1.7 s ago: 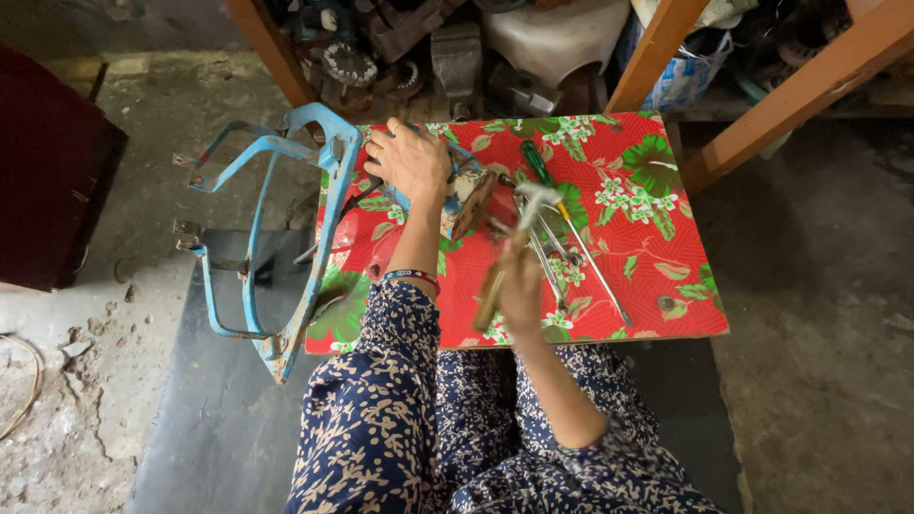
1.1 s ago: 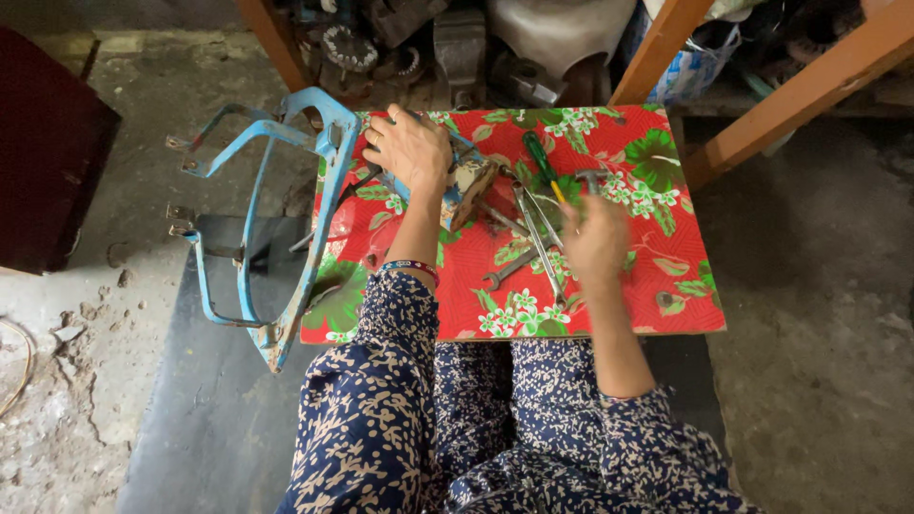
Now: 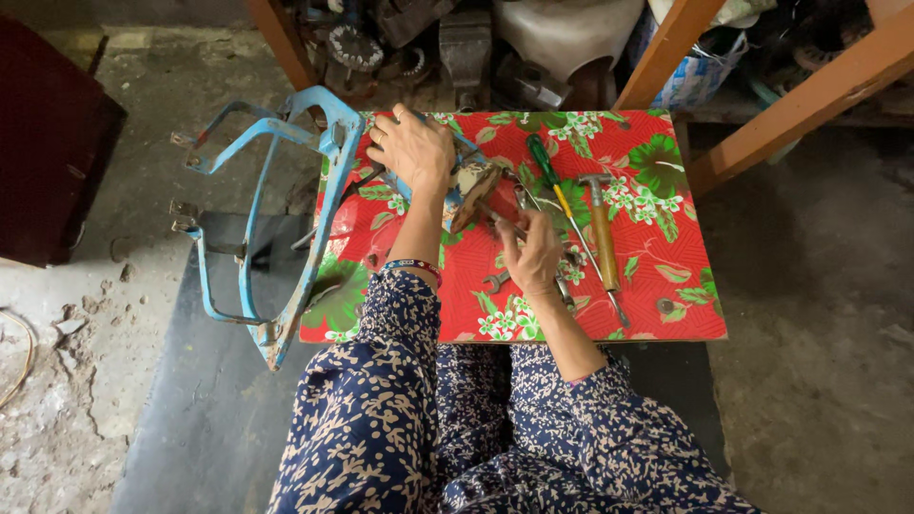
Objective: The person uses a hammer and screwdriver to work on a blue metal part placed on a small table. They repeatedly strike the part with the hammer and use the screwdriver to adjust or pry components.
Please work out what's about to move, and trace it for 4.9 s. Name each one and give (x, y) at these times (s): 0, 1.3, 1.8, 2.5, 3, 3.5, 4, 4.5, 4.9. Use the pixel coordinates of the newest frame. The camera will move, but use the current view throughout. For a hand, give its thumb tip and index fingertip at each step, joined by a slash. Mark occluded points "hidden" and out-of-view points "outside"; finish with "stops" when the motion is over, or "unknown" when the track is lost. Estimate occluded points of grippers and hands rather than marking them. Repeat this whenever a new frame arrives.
right hand: (503, 220)/(521, 220) (502, 227)/(517, 226) (498, 232)/(516, 230) (496, 228)/(517, 239) (500, 228)/(516, 234) stops

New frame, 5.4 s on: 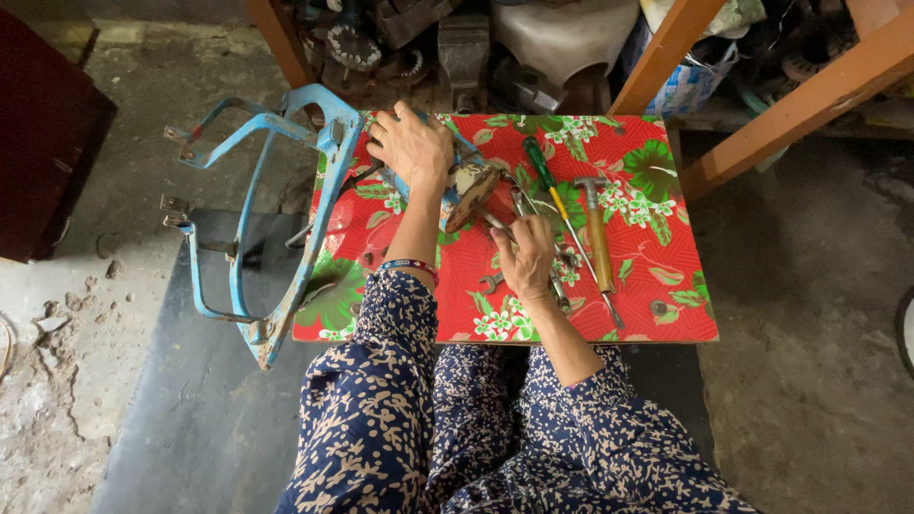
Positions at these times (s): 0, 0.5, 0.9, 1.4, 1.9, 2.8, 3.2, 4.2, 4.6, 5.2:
wooden-handled hammer: (597, 231) (597, 231) (597, 231) (597, 231) (597, 231) (597, 217) (484, 259) (481, 251) (484, 255) (471, 268)
right hand: (492, 230)/(511, 231) (492, 230)/(511, 234) (494, 229)/(511, 232) (494, 231)/(513, 234) (496, 230)/(513, 234) (590, 221)/(579, 227) (460, 258)/(465, 269) (465, 245)/(462, 257) (467, 246)/(468, 256) (448, 271)/(451, 280)

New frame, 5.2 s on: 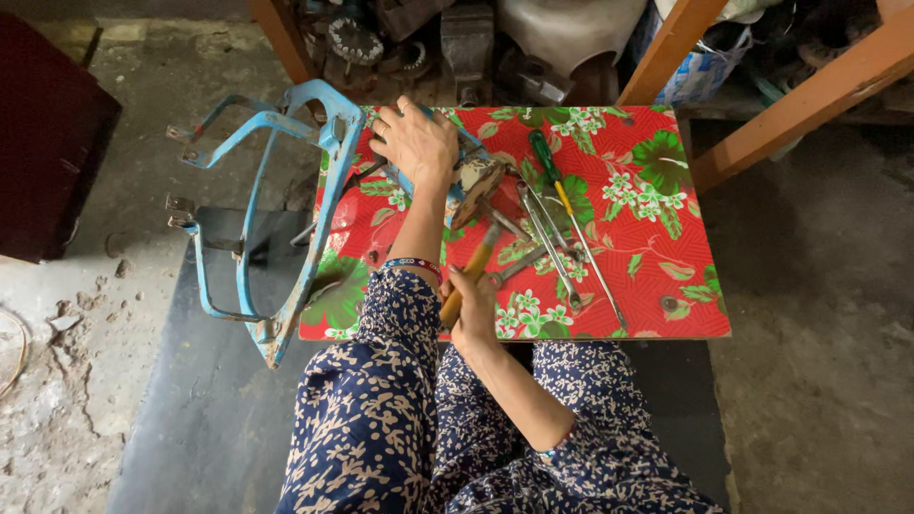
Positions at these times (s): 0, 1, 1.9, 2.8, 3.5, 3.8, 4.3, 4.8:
wooden-handled hammer: (476, 266) (467, 265) (480, 254) (478, 273) (459, 270) (510, 253) (599, 226) (600, 226)
right hand: (452, 269)/(456, 278) (446, 264)/(453, 272) (456, 260)/(463, 265) (456, 273)/(454, 283) (426, 284)/(429, 281) (476, 285)/(488, 273) (596, 222)/(613, 217) (494, 212)/(501, 206)

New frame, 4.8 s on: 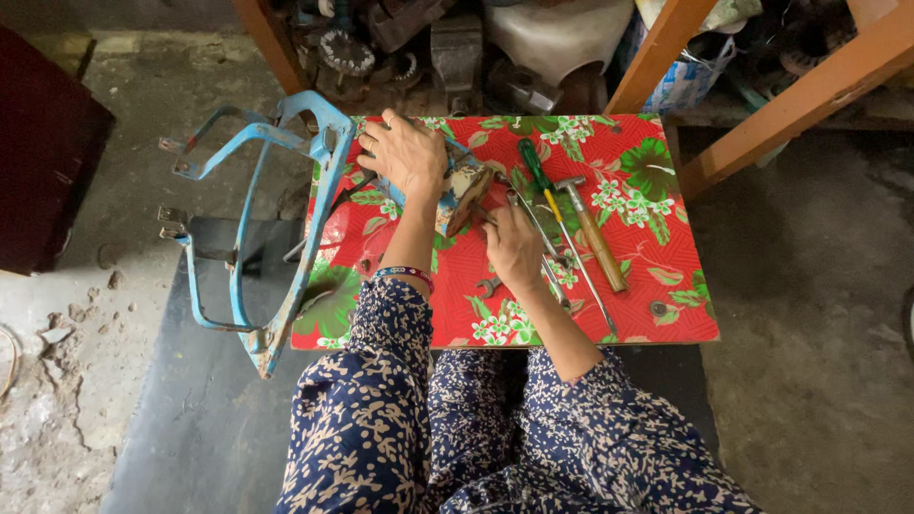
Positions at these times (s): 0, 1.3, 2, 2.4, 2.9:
left hand: (421, 133)/(392, 122) (423, 122)/(388, 110) (379, 247)/(351, 226) (397, 244)/(376, 232) (421, 201)/(413, 182)
right hand: (488, 221)/(495, 215) (500, 228)/(515, 231) (522, 215)/(529, 217) (527, 208)/(535, 199) (538, 210)/(546, 194)

